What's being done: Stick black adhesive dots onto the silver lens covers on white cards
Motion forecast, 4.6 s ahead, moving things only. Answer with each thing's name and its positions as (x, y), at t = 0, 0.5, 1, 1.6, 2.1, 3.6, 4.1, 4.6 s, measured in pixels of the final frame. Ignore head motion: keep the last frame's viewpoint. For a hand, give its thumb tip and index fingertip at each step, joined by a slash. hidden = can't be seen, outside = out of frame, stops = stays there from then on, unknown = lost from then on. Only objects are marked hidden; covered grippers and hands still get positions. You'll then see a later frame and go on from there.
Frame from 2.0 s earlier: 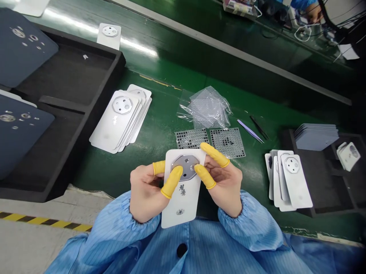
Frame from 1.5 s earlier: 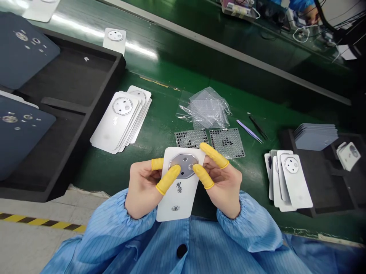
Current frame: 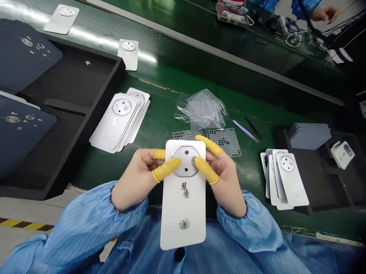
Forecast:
white card with silver lens cover: (184, 193) (190, 183) (287, 176) (291, 177) stops
white card with silver lens cover: (128, 55) (128, 55) (128, 55) (128, 55) (128, 55) hidden hidden (198, 179)
clear sheet of black adhesive dots: (188, 135) (188, 135) (188, 135) (187, 143) (182, 156) (179, 160) stops
left hand: (187, 164)/(183, 163) (194, 177)/(188, 167) (185, 163)/(182, 147) (174, 160)/(174, 160) (183, 165)/(182, 161) unknown
right hand: (196, 161)/(199, 138) (196, 173)/(203, 142) (287, 167)/(300, 152) (191, 159)/(185, 152) (188, 168)/(182, 163) (202, 160)/(196, 157) (207, 157)/(201, 156) (211, 162)/(209, 156)

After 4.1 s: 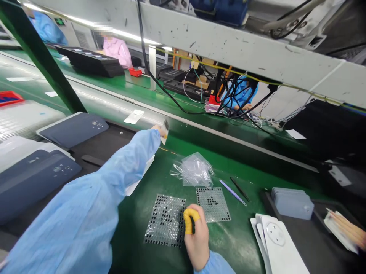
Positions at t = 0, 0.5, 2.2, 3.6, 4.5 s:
white card with silver lens cover: hidden (181, 231) (124, 219) (146, 236) (155, 221)
clear sheet of black adhesive dots: (166, 220) (166, 220) (167, 211) (172, 225) (177, 204)
right hand: (191, 216)/(187, 215) (193, 221)/(190, 213) (167, 230)/(164, 216) (168, 225)/(165, 217) (164, 245)/(159, 228)

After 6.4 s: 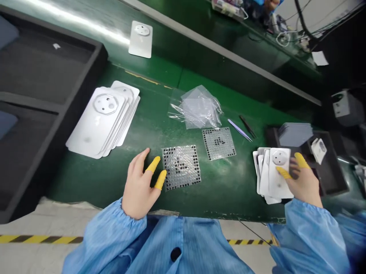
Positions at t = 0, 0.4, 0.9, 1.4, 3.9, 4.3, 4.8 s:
white card with silver lens cover: (256, 175) (281, 173) stops
white card with silver lens cover: (141, 39) (141, 39) (141, 39) (141, 39) (158, 31) (182, 169) (175, 180)
clear sheet of black adhesive dots: (181, 167) (176, 162) (177, 167) (177, 167) (185, 181) stops
left hand: (162, 171)/(160, 160) (160, 170)/(162, 161) (172, 167)/(165, 158) (171, 173)/(171, 165) (212, 19)/(203, 21) (203, 198)/(192, 168) (176, 189)/(167, 162)

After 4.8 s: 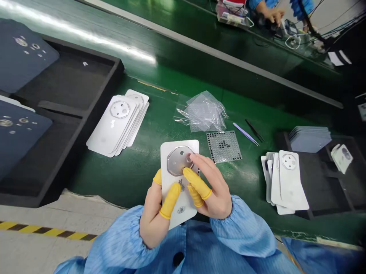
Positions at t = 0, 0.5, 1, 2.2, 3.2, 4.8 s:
white card with silver lens cover: (180, 183) (180, 179) (171, 182) (167, 196) (142, 176) (181, 187)
clear sheet of black adhesive dots: (187, 181) (187, 181) (187, 181) (185, 182) hidden (186, 173)
left hand: (177, 187)/(170, 161) (178, 187)/(176, 163) (174, 175)/(169, 157) (175, 173)/(177, 178) (143, 159)/(146, 144) (179, 184)/(182, 175)
right hand: (194, 187)/(183, 177) (194, 185)/(181, 173) (184, 186)/(171, 173) (179, 173)/(173, 169) unknown

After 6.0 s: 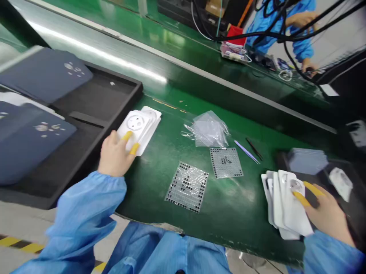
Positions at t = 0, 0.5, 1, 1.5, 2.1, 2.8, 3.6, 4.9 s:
white card with silver lens cover: (295, 202) (288, 198) stops
white card with silver lens cover: (130, 133) (129, 145) (144, 181) (145, 181) (146, 181) (143, 180) (143, 181) (140, 209)
purple tweezers: (247, 152) (239, 149) (221, 150) (169, 165) (161, 173) (238, 157) (244, 161) (244, 161)
left hand: (137, 144)/(129, 134) (134, 161)/(126, 145) (152, 196)/(150, 179) (157, 195)/(154, 179) (156, 195)/(151, 176) (152, 193)/(152, 173) (179, 200)/(181, 197) (157, 183)/(156, 165)
right hand: (296, 194)/(299, 188) (243, 148)/(240, 148) (234, 150)/(236, 142) (187, 180)/(179, 168) (173, 183)/(161, 181) (241, 160)/(240, 149) (186, 200)/(183, 192) (189, 187)/(187, 186)

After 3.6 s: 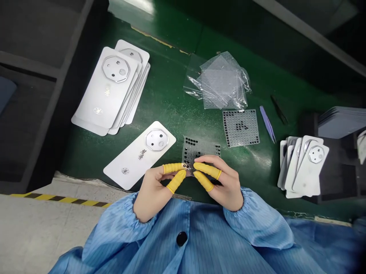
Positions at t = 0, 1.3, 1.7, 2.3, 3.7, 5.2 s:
white card with silver lens cover: (140, 155) (138, 195) (164, 248) (194, 194) (199, 196) (157, 155)
purple tweezers: (268, 124) (268, 124) (268, 124) (268, 124) (268, 124) (273, 113)
left hand: (188, 175)/(189, 170) (156, 165)/(152, 136) (195, 215)/(191, 158) (206, 196)/(212, 173) (210, 188)/(209, 161) (153, 153)/(153, 146)
right hand: (197, 174)/(193, 167) (199, 159)/(197, 158) (209, 159)/(211, 155) (222, 190)/(207, 180) (223, 167)/(247, 143) (269, 117)/(268, 110)

